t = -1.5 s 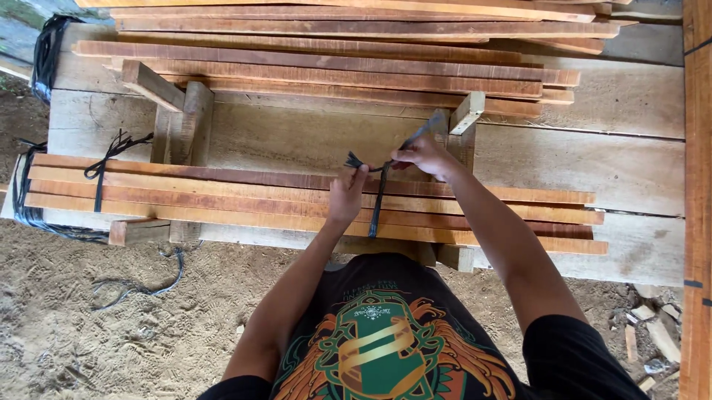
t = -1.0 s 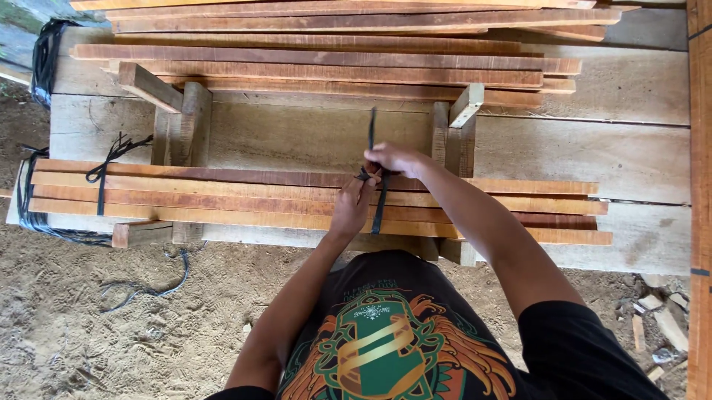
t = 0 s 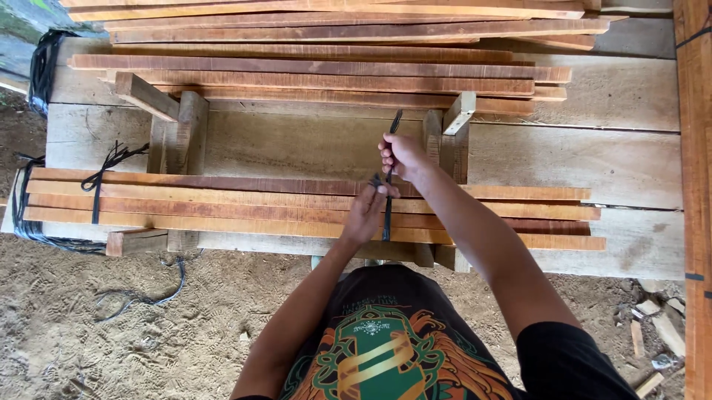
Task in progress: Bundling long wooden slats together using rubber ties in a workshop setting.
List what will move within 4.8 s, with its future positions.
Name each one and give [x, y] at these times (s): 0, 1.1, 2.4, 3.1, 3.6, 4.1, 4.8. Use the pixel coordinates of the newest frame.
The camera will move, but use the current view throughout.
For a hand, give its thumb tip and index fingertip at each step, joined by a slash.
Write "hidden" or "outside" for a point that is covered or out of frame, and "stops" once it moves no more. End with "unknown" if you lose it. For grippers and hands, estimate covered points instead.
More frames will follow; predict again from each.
black rubber tie: [388, 187] [382, 172] [379, 180] [382, 178] [382, 184] [381, 181] [381, 191]
left hand: [380, 186]/[395, 190] [375, 173]/[383, 185] [372, 198]/[376, 194] [349, 179]/[370, 162] [371, 193]/[384, 176] [372, 162]/[383, 171] [371, 168]/[377, 180]
right hand: [385, 132]/[380, 146] [371, 128]/[375, 139] [374, 121]/[378, 127] [371, 125]/[378, 132] [374, 128]/[378, 135] [374, 128]/[374, 140] [377, 149]/[377, 153]

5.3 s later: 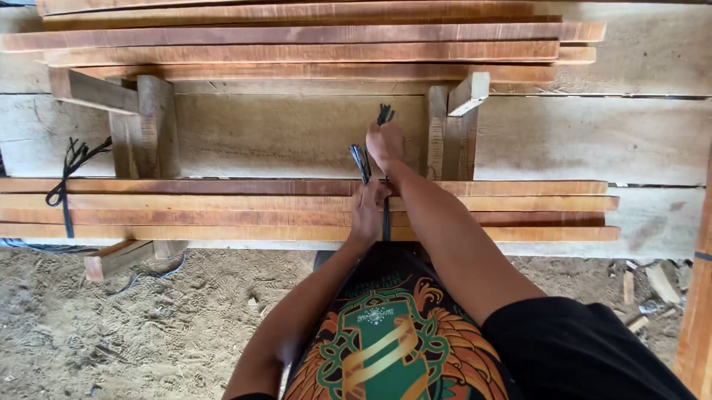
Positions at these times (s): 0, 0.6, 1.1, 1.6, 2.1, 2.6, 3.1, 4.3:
black rubber tie: [386, 196] [386, 188] [382, 185] [395, 199] [395, 208] [398, 205] [397, 205] [398, 215]
left hand: [377, 178]/[385, 201] [388, 192]/[402, 213] [384, 184]/[383, 213] [401, 175]/[401, 188] [383, 157]/[382, 170] [386, 184]/[386, 187] [391, 181]/[386, 196] [402, 201]/[399, 195]
right hand: [379, 139]/[381, 144] [372, 141]/[376, 158] [376, 138]/[379, 155] [422, 126]/[434, 139] [399, 204]/[416, 224] [401, 210]/[411, 226] [401, 209]/[413, 232] [385, 196]/[399, 172]

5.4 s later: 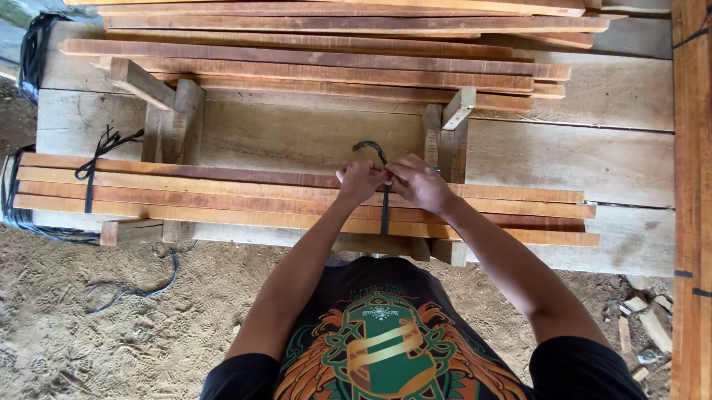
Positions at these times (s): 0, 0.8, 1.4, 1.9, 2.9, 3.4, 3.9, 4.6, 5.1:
bundle of long wooden slats: [306, 201] [306, 201] [306, 201] [306, 201] [306, 201] [306, 201] [306, 201] [291, 202] [295, 165]
black rubber tie: [386, 184] [386, 183] [386, 181] [384, 182] [384, 182] [378, 182] [380, 191] [386, 182] [368, 189]
left hand: [395, 172]/[384, 178] [384, 183]/[384, 176] [381, 175]/[374, 168] [383, 179]/[376, 174] [382, 180]/[376, 178] [377, 196]/[372, 195] [288, 200]/[282, 184] [219, 221]/[240, 183] [233, 175]/[219, 147]
right hand: [393, 180]/[389, 171] [391, 181]/[389, 174] [386, 174]/[389, 176] [390, 174]/[397, 172] [386, 165]/[391, 167] [379, 155]/[385, 156] [382, 151]/[388, 145] [388, 236]/[373, 189] [369, 178]/[388, 160]

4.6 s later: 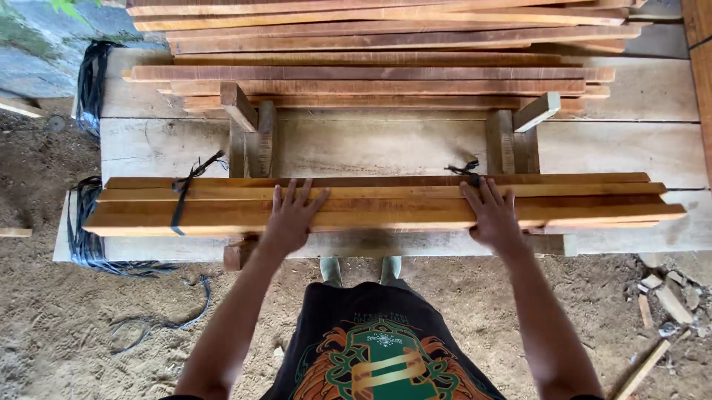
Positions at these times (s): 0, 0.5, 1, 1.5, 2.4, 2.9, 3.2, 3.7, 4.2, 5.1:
bundle of long wooden slats: [380, 203] [387, 167] [403, 132] [396, 136] [392, 178] [393, 191] [390, 172] [390, 176] [393, 164] [397, 189]
black rubber tie: [471, 177] [457, 184] [471, 160] [496, 134] [446, 193] [459, 215] [468, 229] [470, 231] [470, 220] [500, 226]
left hand: [302, 231]/[327, 190] [320, 182]/[309, 155] [321, 150]/[301, 130] [378, 161]/[380, 117] [336, 189]/[323, 167] [342, 196]/[327, 171] [341, 167]/[331, 143] [335, 172]/[329, 149] [335, 165]/[332, 140] [333, 214]/[351, 182]
right hand: [475, 229]/[461, 184] [458, 174]/[478, 154] [467, 143]/[494, 120] [401, 155]/[410, 115] [445, 189]/[460, 172] [444, 196]/[458, 170] [436, 173]/[456, 143] [442, 171]/[453, 149] [438, 177]/[451, 149] [469, 204]/[444, 176]

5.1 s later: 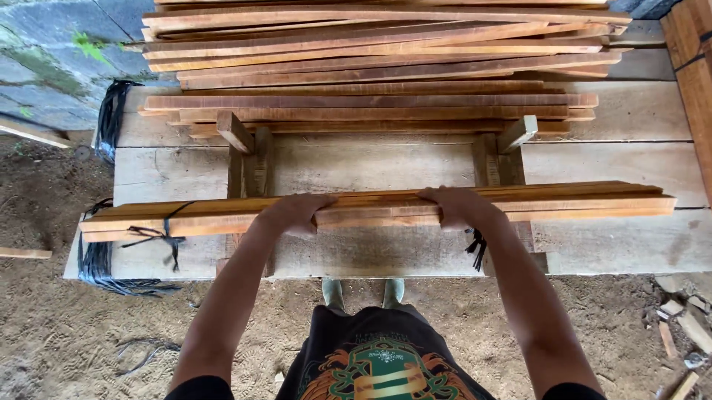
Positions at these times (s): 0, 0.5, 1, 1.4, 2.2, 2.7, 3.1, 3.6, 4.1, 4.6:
bundle of long wooden slats: [376, 208] [374, 189] [376, 173] [372, 175] [371, 225] [371, 208] [372, 203] [374, 185] [373, 184] [365, 184]
black rubber tie: [477, 244] hidden hidden hidden [468, 258] [487, 203] [461, 178] [464, 154] [461, 157] [466, 154]
left hand: [312, 231]/[332, 201] [316, 208]/[301, 183] [314, 191]/[300, 164] [320, 192]/[306, 163] [314, 242]/[297, 216] [318, 212]/[305, 179] [314, 203]/[299, 176] [312, 183]/[305, 159] [308, 182]/[305, 158] [317, 196]/[322, 191]
right hand: [447, 222]/[423, 194] [423, 196]/[442, 177] [421, 186]/[442, 157] [420, 190]/[432, 165] [423, 239]/[437, 216] [417, 214]/[430, 180] [408, 208]/[427, 180] [414, 184]/[429, 159] [421, 182]/[429, 161] [415, 157]/[423, 161]

